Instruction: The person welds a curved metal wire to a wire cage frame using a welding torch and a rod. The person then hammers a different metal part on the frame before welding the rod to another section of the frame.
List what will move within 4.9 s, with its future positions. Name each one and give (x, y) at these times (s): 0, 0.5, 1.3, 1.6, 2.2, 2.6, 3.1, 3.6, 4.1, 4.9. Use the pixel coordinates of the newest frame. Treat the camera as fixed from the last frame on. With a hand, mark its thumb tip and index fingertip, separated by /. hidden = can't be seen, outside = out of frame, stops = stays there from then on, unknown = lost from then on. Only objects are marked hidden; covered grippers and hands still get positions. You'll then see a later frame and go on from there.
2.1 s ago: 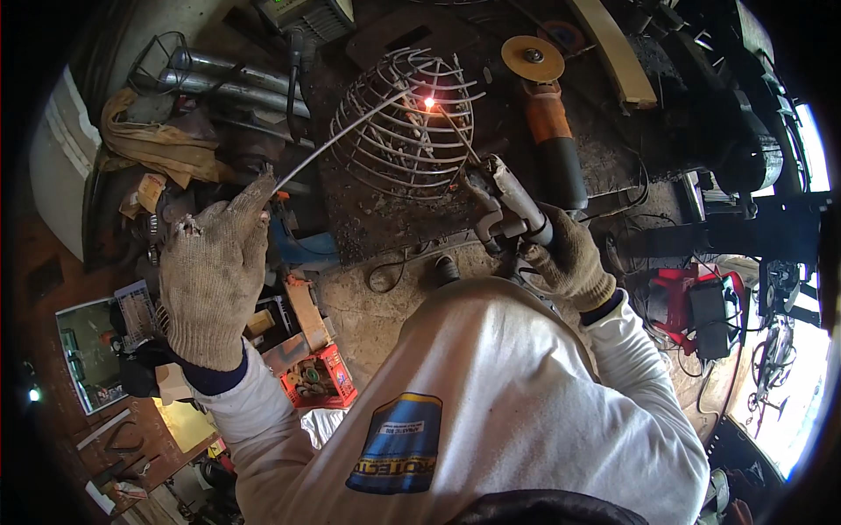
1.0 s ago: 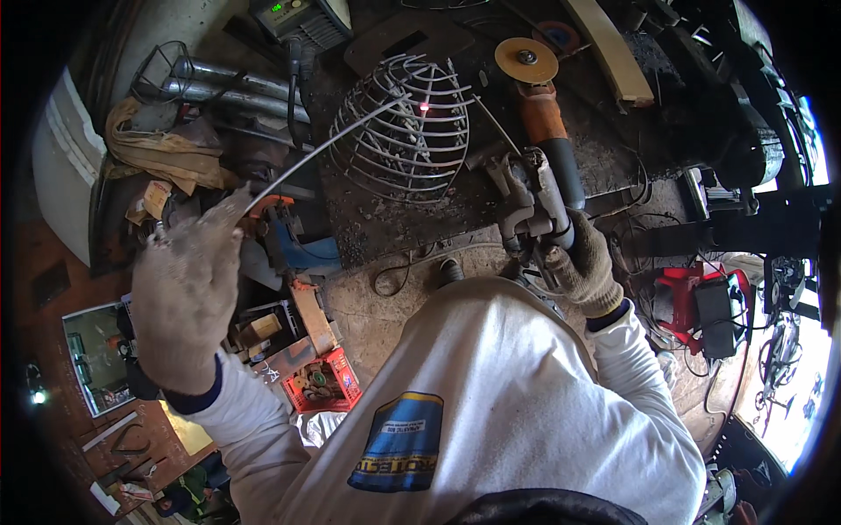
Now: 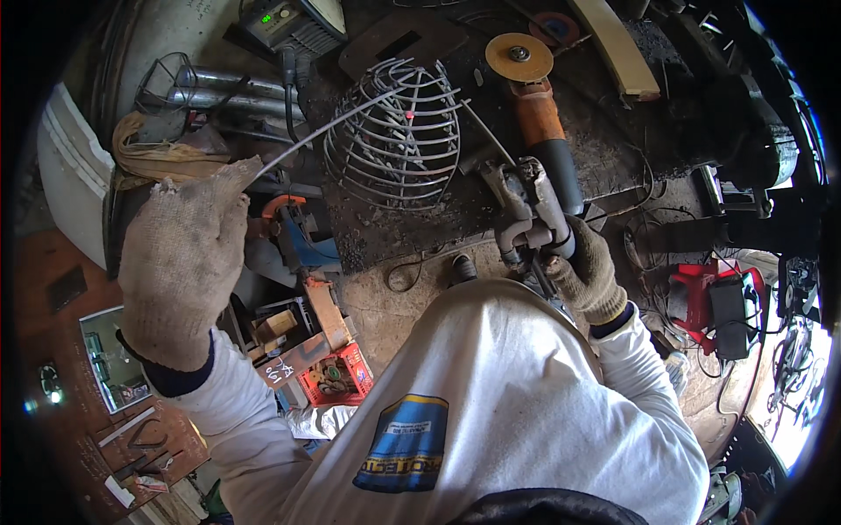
welding torch (electrode holder with rod): (537, 203) (517, 198) (498, 187) (497, 187) (494, 186) (499, 184) (495, 191) (490, 184) stops
left hand: (231, 199)/(240, 168) (249, 229)/(261, 184) (259, 236)/(259, 189) (262, 236)/(263, 187) (252, 229)/(257, 193) (252, 228)/(260, 190) (265, 232)/(261, 188) (266, 233)/(265, 191) (258, 225)/(266, 185) (259, 241)/(247, 201)
right hand: (547, 265)/(548, 216) (527, 258)/(531, 205) (509, 246)/(522, 194) (508, 245)/(519, 193) (502, 242)/(508, 194) (511, 250)/(510, 200) (513, 256)/(523, 196) (509, 241)/(519, 189) (502, 227)/(494, 186) (505, 242)/(520, 189)

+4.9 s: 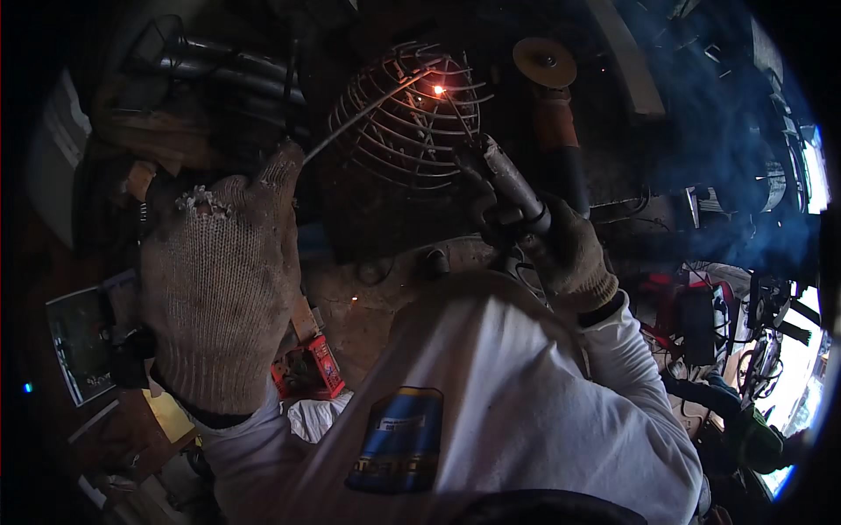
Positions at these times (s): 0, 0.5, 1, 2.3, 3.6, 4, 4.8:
welding torch (electrode holder with rod): (509, 182) (506, 179) (505, 177) (508, 175) (545, 176) (553, 177) (571, 183)
long curved metal wire: (364, 112) (368, 112) (369, 112) (368, 115) (366, 118) (370, 113) (382, 84)
left hand: (265, 221)/(256, 172) (269, 216)/(276, 160) (272, 198)/(294, 148) (263, 214)/(282, 154) (266, 200)/(294, 148) (276, 206)/(284, 154) (250, 150)/(272, 111)
right hand: (519, 242)/(533, 191) (516, 240)/(531, 189) (515, 232)/(514, 194) (516, 237)/(525, 194) (546, 237)/(539, 200) (553, 239)/(547, 199) (572, 242)/(560, 212)

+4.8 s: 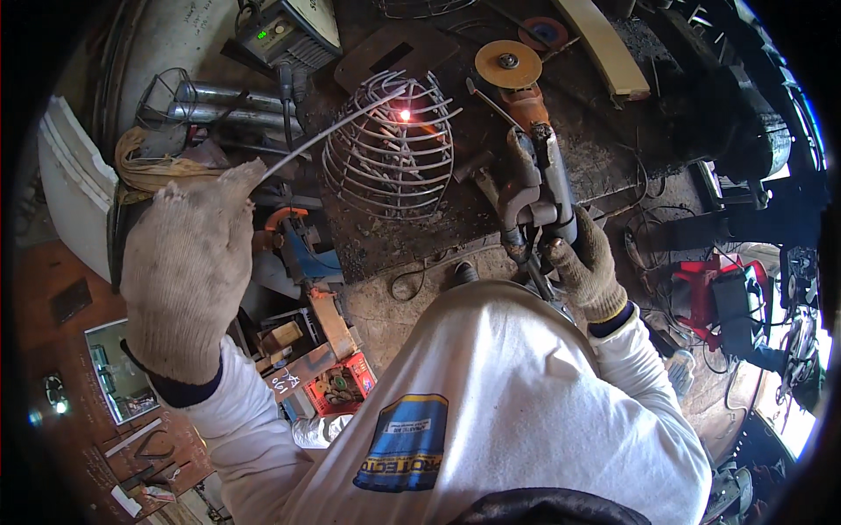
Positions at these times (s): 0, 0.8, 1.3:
welding torch (electrode holder with rod): (548, 181) (534, 175) (532, 138)
left hand: (233, 204)/(245, 170) (272, 195)/(280, 158) (270, 212)/(280, 162)
right hand: (553, 241)/(545, 211) (541, 246)/(541, 197) (554, 196)/(548, 144)

